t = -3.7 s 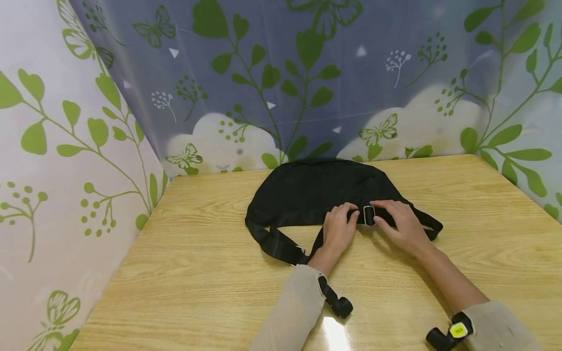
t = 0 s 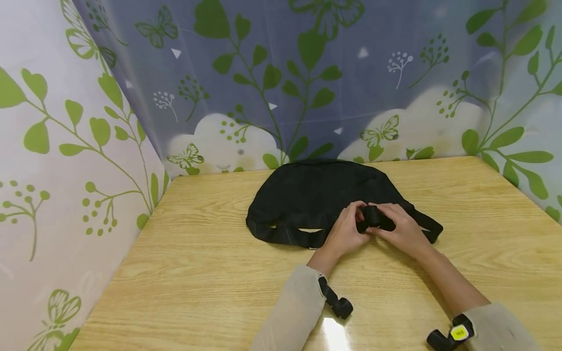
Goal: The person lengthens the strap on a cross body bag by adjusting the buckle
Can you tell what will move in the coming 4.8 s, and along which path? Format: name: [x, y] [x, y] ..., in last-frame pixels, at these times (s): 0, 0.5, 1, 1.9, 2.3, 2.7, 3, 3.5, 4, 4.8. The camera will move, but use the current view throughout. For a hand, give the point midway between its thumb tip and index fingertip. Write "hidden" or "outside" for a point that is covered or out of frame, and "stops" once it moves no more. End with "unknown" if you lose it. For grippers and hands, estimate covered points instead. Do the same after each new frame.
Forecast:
right hand: [367, 217] [369, 215] [372, 213] [383, 212] [372, 214] [381, 213] [380, 212] [375, 213] [374, 210] [368, 213]

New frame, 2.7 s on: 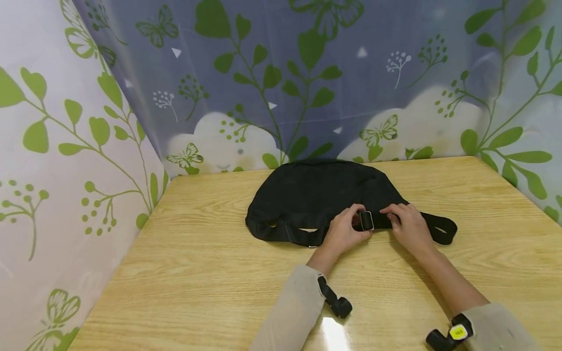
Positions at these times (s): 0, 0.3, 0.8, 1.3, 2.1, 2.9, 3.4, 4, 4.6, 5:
left hand: [364, 219] [364, 218] [364, 218] [366, 217] [355, 214] [359, 209] [351, 208] stops
right hand: [380, 212] [380, 211] [374, 213] [374, 210] [367, 213] [365, 214] [369, 209] [370, 208] [368, 209] [367, 211]

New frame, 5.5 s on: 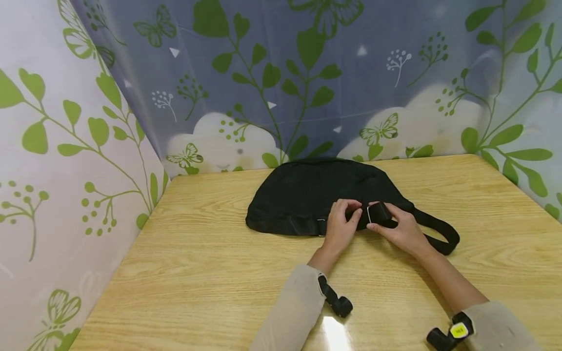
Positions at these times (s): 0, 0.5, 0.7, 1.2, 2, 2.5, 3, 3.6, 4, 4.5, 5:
left hand: [357, 207] [359, 217] [360, 218] [364, 219] [364, 223] [362, 223] [362, 224] [363, 224] [364, 220] [336, 232] [315, 268]
right hand: [365, 213] [364, 215] [364, 215] [367, 215] [369, 217] [374, 218] [386, 217] [393, 216] [392, 216] [384, 225] [379, 251]

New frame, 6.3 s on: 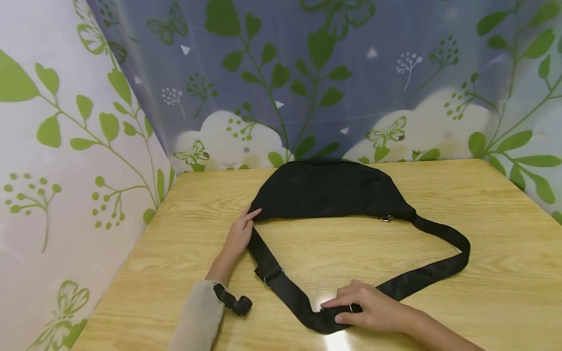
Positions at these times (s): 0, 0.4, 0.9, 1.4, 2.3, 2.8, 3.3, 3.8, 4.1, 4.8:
left hand: [258, 212] [253, 207] [282, 243] [288, 274] [290, 276] [295, 288] [309, 298] [289, 281] [277, 290] [252, 281]
right hand: [326, 305] [333, 321] [349, 308] [381, 298] [397, 217] [400, 264] unknown

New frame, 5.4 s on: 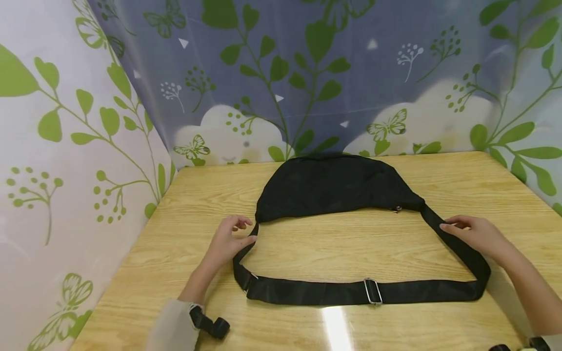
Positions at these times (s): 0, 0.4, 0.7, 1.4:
left hand: [257, 231] [251, 227] [246, 224] [294, 270]
right hand: [434, 222] [433, 222] [432, 224] [391, 251]

